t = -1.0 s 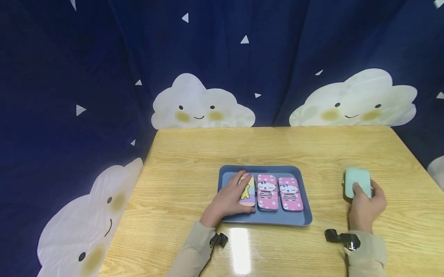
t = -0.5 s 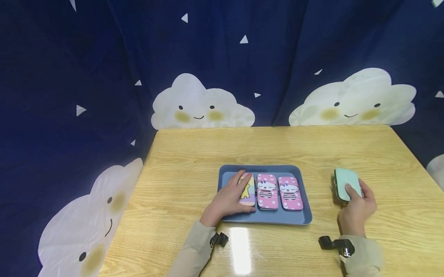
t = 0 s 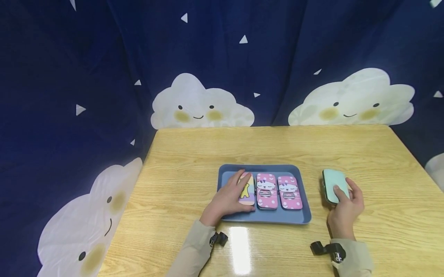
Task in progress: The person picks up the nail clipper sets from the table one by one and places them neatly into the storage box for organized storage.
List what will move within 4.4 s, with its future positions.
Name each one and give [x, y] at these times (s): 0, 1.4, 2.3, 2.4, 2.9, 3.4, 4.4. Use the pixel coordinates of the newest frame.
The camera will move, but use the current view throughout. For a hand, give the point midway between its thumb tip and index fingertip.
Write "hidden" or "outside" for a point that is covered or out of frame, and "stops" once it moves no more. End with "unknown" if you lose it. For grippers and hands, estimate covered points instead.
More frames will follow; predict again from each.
mint green nail clipper case: [335, 186] [315, 185] [296, 188] [294, 188] [290, 191] stops
right hand: [343, 181] [318, 180] [299, 184] [297, 185] [293, 187] [293, 187] [286, 190]

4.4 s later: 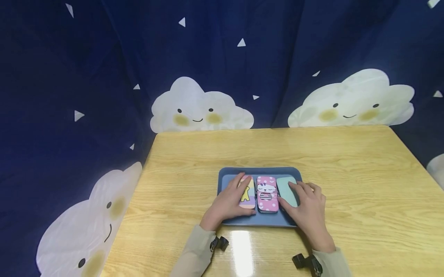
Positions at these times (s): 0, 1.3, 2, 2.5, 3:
left hand: [255, 193] [255, 193] [230, 178] [226, 174] unknown
right hand: [287, 192] [284, 195] [304, 179] [300, 177] unknown

